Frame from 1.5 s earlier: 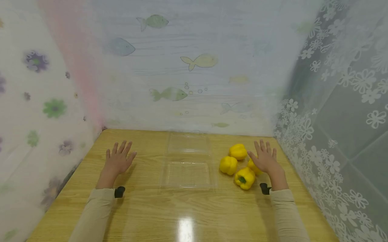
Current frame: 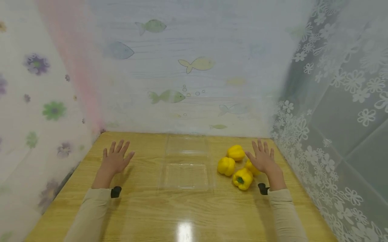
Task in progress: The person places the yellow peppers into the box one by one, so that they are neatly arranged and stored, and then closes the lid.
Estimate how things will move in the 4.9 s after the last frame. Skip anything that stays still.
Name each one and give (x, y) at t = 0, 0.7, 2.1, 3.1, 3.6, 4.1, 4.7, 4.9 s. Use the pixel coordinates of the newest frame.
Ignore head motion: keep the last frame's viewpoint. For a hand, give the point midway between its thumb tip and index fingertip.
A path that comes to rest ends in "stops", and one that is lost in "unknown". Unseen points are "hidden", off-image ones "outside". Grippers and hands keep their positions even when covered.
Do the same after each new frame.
yellow bell pepper: (243, 179) (243, 179) (240, 179) (236, 182) (236, 182) (236, 182) (234, 177) (233, 176)
right hand: (247, 147) (248, 152) (240, 176) (237, 179) (236, 179) (237, 180) (235, 177) (234, 176)

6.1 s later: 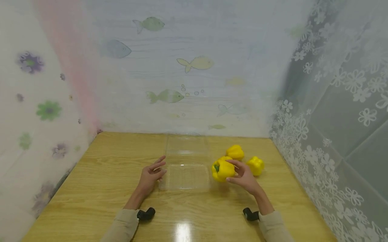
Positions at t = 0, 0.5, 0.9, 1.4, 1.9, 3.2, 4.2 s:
yellow bell pepper: (223, 171) (218, 170) (214, 169) (208, 169) (203, 167) (193, 166) (184, 166)
right hand: (224, 170) (218, 168) (215, 168) (209, 167) (204, 165) (192, 164) (183, 163)

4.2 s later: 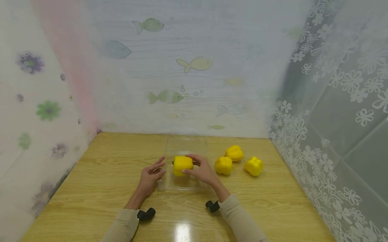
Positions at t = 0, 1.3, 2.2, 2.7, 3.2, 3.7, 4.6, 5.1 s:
right hand: (182, 163) (176, 162) (176, 161) (176, 162) (176, 162) (177, 162) (189, 152) (208, 147)

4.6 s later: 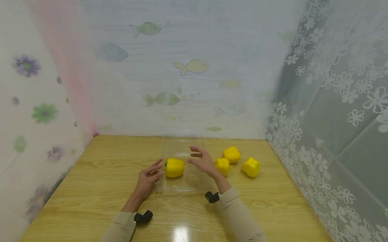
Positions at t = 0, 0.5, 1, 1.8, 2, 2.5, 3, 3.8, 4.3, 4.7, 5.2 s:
right hand: (187, 153) (205, 148) (214, 157) (216, 164) (217, 163) (223, 163) stops

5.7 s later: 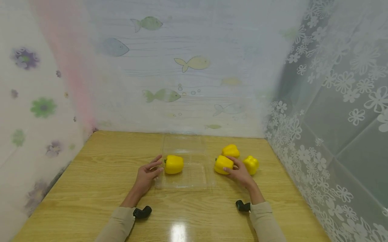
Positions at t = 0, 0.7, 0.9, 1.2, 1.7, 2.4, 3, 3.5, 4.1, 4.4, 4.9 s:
yellow bell pepper: (224, 165) (224, 165) (225, 164) (225, 164) (223, 163) (222, 162) (219, 161) (216, 161) (209, 163) (206, 163) (201, 163)
right hand: (223, 163) (223, 163) (224, 162) (225, 161) (224, 161) (223, 160) (220, 160) (217, 160) (210, 162) (207, 162) (200, 161)

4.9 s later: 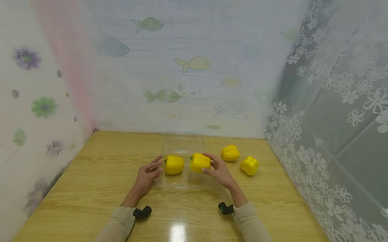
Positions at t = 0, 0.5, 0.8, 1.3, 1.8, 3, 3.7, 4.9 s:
yellow bell pepper: (201, 163) (196, 162) (193, 164) stops
right hand: (200, 161) (195, 160) (192, 161) (191, 161) (190, 161) (192, 160) (192, 160) (195, 159)

